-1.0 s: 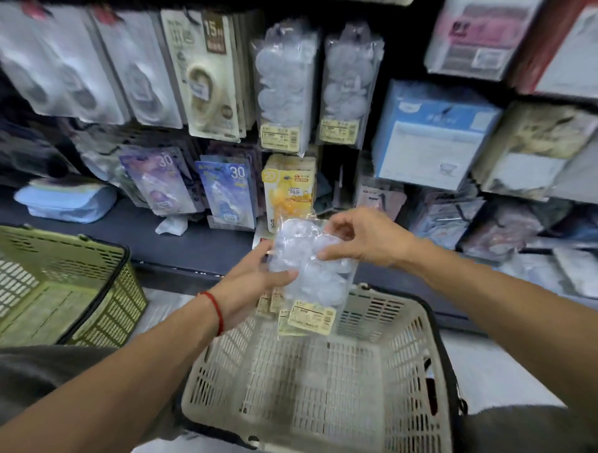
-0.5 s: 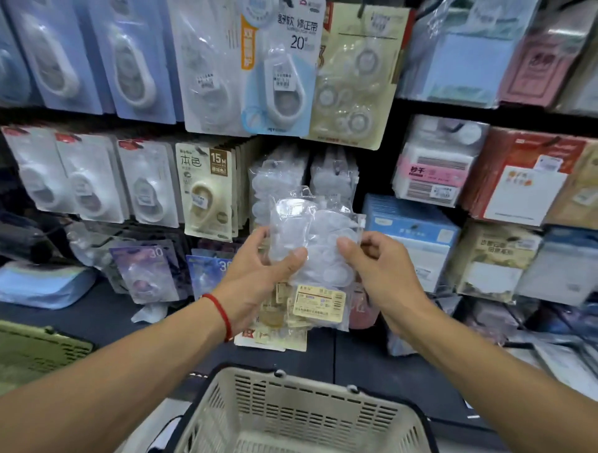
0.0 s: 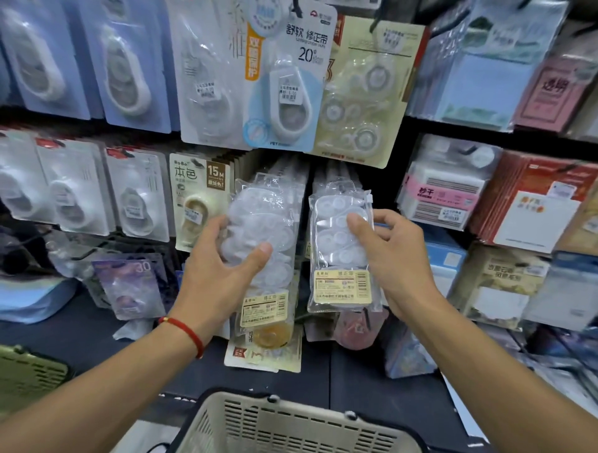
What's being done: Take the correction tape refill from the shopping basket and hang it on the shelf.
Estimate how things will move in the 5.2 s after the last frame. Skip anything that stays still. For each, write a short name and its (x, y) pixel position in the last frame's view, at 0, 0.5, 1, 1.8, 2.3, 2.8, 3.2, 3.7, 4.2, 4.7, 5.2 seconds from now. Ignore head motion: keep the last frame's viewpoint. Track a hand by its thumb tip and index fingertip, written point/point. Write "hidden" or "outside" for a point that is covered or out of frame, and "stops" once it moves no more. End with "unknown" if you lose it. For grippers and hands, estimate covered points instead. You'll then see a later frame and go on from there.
clear correction tape refill packs with yellow labels: (259, 254) (254, 252) (269, 262) (255, 250) (269, 252) (260, 262) (299, 273) (333, 250) (332, 230) stops
clear correction tape refill pack: (340, 250) (338, 250) (333, 226) hidden hidden hidden hidden hidden hidden hidden hidden
clear correction tape refill pack: hidden hidden hidden hidden (316, 254) (333, 251) (339, 213) hidden hidden hidden hidden
left hand: (267, 244)/(241, 217) (263, 243)/(234, 216) (277, 254)/(248, 228) (260, 248)/(240, 228) (289, 259)/(271, 237) (264, 257)/(256, 228) (297, 276)/(287, 238) (297, 293)/(301, 244) (307, 272)/(303, 228) (334, 241)/(311, 191) (253, 248)/(255, 198)
right hand: (350, 213)/(351, 220) (349, 212)/(350, 221) (318, 251)/(333, 233) (353, 223)/(359, 228) (324, 250)/(324, 253) (350, 235)/(346, 248) (314, 260)/(316, 258) (352, 228)/(347, 232) (340, 270)/(335, 232) (339, 233)/(372, 184) (287, 250)/(280, 199)

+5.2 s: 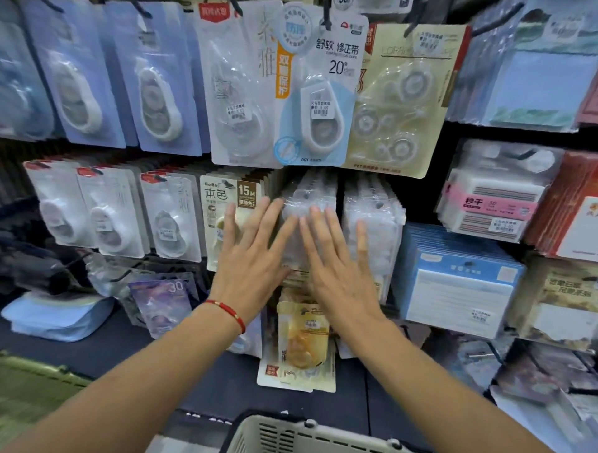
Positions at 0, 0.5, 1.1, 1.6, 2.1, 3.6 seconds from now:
left hand: (285, 266)/(286, 216) (276, 264)/(277, 214) (224, 246)/(225, 205) (168, 252)/(171, 203) (169, 261)/(178, 210) (64, 241)/(62, 198)
right hand: (320, 268)/(312, 216) (349, 267)/(360, 215) (252, 256)/(242, 200) (257, 254)/(250, 201) (248, 260)/(237, 206) (126, 245)/(108, 192)

